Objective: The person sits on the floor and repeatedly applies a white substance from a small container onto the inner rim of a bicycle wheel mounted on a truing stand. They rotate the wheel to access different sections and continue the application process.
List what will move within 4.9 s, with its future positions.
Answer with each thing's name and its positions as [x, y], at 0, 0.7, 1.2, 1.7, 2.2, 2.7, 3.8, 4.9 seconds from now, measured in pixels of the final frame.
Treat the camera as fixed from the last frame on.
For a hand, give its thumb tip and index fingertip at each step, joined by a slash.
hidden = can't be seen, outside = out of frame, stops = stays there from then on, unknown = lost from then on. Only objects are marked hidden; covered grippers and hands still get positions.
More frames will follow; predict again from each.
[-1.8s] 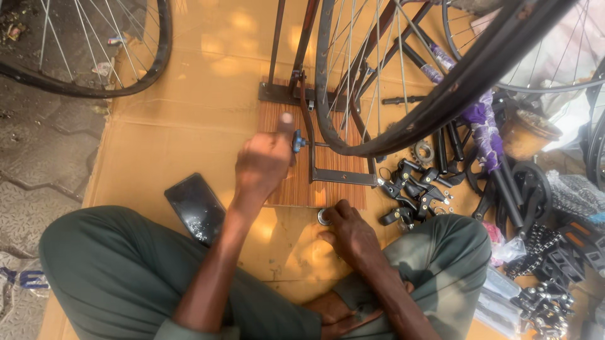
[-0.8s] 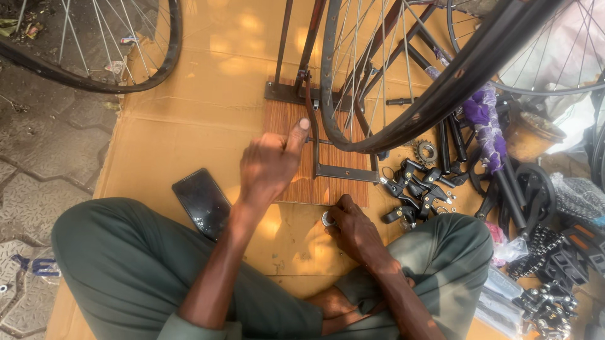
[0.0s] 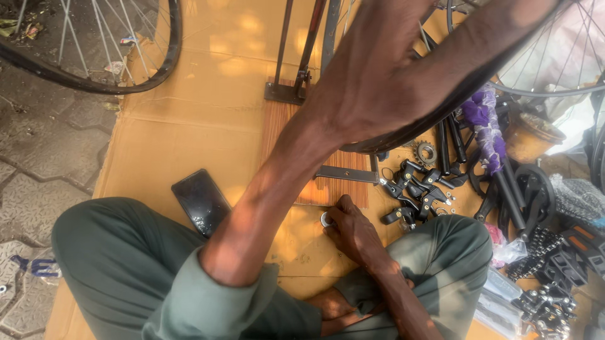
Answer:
black-rimmed spoked bicycle wheel: [421, 52] [405, 58] [402, 54] [401, 53] [401, 53] [396, 53] [391, 52] [379, 50]
small round silver spoke wrench: [327, 219] [327, 211] [326, 205] [324, 203] [323, 203] [321, 199] [317, 198] [314, 196]
blue adjustment knob: hidden hidden hidden [302, 127] [295, 109] stops
left hand: [511, 34]/outside [424, 83]/[380, 90] [447, 87]/[393, 91] [303, 109]/[293, 125] [293, 119]/[305, 107] [427, 73]/[421, 30] [415, 73]/[392, 70] [370, 111]/[348, 119]
right hand: [326, 230]/[329, 219] [325, 221]/[329, 212] [324, 216]/[329, 207] [324, 215]/[328, 206] [322, 214]/[325, 205] [320, 211]/[325, 202] [317, 208]/[320, 199] [312, 206]/[316, 197]

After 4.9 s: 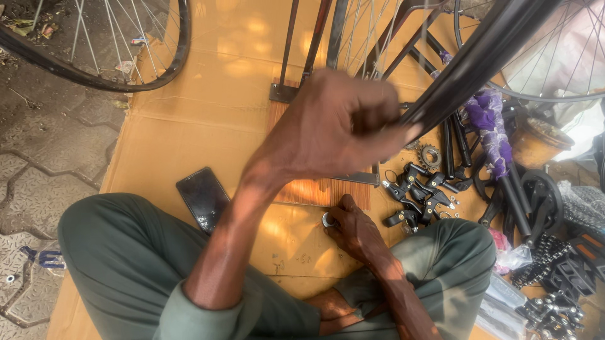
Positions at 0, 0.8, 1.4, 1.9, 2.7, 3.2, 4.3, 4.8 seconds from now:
black-rimmed spoked bicycle wheel: [416, 57] [386, 54] [370, 29] [373, 16] outside outside outside outside
small round silver spoke wrench: [329, 220] [385, 179] [392, 139] [390, 134] outside hidden outside outside
left hand: [409, 134]/[379, 142] [381, 125]/[366, 136] [365, 98]/[336, 115] [340, 124]/[325, 110] [338, 131]/[337, 130] [346, 132]/[341, 136] [370, 125]/[366, 129] [392, 114]/[375, 116]
right hand: [326, 229]/[330, 218] [378, 187]/[384, 181] [373, 156]/[424, 124] [371, 147]/[390, 112] [421, 2]/outside outside outside outside

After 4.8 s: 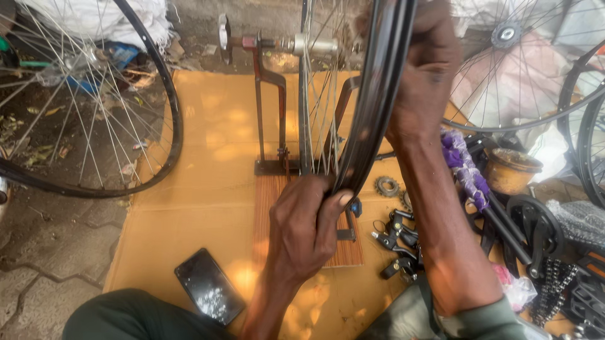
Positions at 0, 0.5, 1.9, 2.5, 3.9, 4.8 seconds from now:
small round silver spoke wrench: [360, 57] [365, 65] [377, 51] [413, 65] [366, 76] [364, 74]
left hand: [344, 190]/[334, 192] [346, 190]/[344, 179] [345, 190]/[344, 196] [344, 184]/[328, 159] [346, 187]/[347, 159] [345, 183]/[346, 156]
right hand: [377, 31]/[393, 29] [389, 48]/[361, 38] [366, 72]/[403, 73] [387, 75]/[412, 46] [342, 90]/[340, 83] [328, 77]/[334, 65]

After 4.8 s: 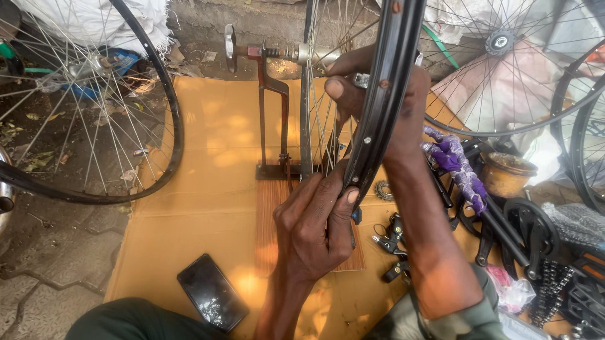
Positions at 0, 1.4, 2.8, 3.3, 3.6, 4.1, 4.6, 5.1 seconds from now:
small round silver spoke wrench: [363, 81] hidden [360, 58] [373, 62] [375, 54] [366, 68] [359, 81] [368, 70]
left hand: [346, 186]/[347, 161] [354, 163]/[337, 132] [344, 188]/[348, 184] [345, 193]/[346, 196] [347, 191]/[346, 197] [353, 184]/[350, 181] [346, 183]/[347, 177] [348, 187]/[347, 205]
right hand: [329, 84]/[334, 73] [380, 45]/[394, 31] [394, 69]/[379, 56] [352, 59]/[392, 70] [351, 98]/[392, 81] [374, 82]/[396, 80] [386, 67]/[353, 62] [344, 78]/[386, 77]

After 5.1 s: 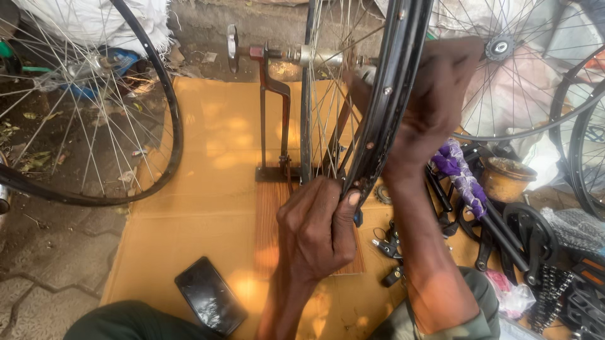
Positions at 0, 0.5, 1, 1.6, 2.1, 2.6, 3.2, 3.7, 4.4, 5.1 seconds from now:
small round silver spoke wrench: [368, 76] [365, 69] [362, 64] [364, 88] [363, 64] [362, 81] [371, 72] [362, 92] [364, 87] [366, 84]
left hand: [347, 189]/[346, 207] [345, 188]/[339, 201] [352, 187]/[352, 165] [352, 183]/[353, 178] [358, 176]/[356, 170] [354, 183]/[352, 161] [349, 185]/[352, 167] [350, 187]/[352, 169] [351, 189]/[354, 172] [351, 180]/[354, 161]
right hand: [344, 84]/[385, 83] [352, 114]/[381, 117] [373, 88]/[366, 70] [347, 83]/[395, 83] [362, 78]/[390, 74] [371, 85]/[359, 81] [349, 63]/[391, 88] [396, 91]/[354, 75] [399, 110]/[370, 105] [395, 88]/[369, 78]

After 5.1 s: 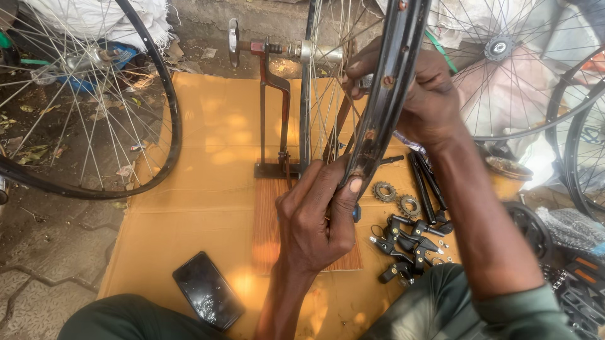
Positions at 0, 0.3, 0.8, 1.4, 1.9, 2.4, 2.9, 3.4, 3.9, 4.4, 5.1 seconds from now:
small round silver spoke wrench: [366, 82] [369, 79] [373, 73] hidden hidden [363, 68] [369, 88] [364, 52] [367, 39] [371, 45] [368, 76]
left hand: [350, 176]/[353, 158] [352, 181]/[355, 164] [352, 176]/[358, 160] [347, 175]/[350, 158] [348, 178]/[351, 164] [347, 175]/[351, 160] [346, 181]/[352, 165] [350, 164]/[354, 148] [356, 153]/[358, 136] [355, 162]/[355, 134] [350, 181]/[352, 153]
right hand: [394, 87]/[369, 77] [388, 76]/[360, 73] [378, 63]/[355, 81] [349, 45]/[389, 78] [365, 89]/[389, 69] [342, 72]/[384, 61] [368, 88]/[360, 85] [378, 43]/[377, 22] [384, 48]/[384, 43] [406, 30]/[378, 23] [395, 53]/[376, 73]

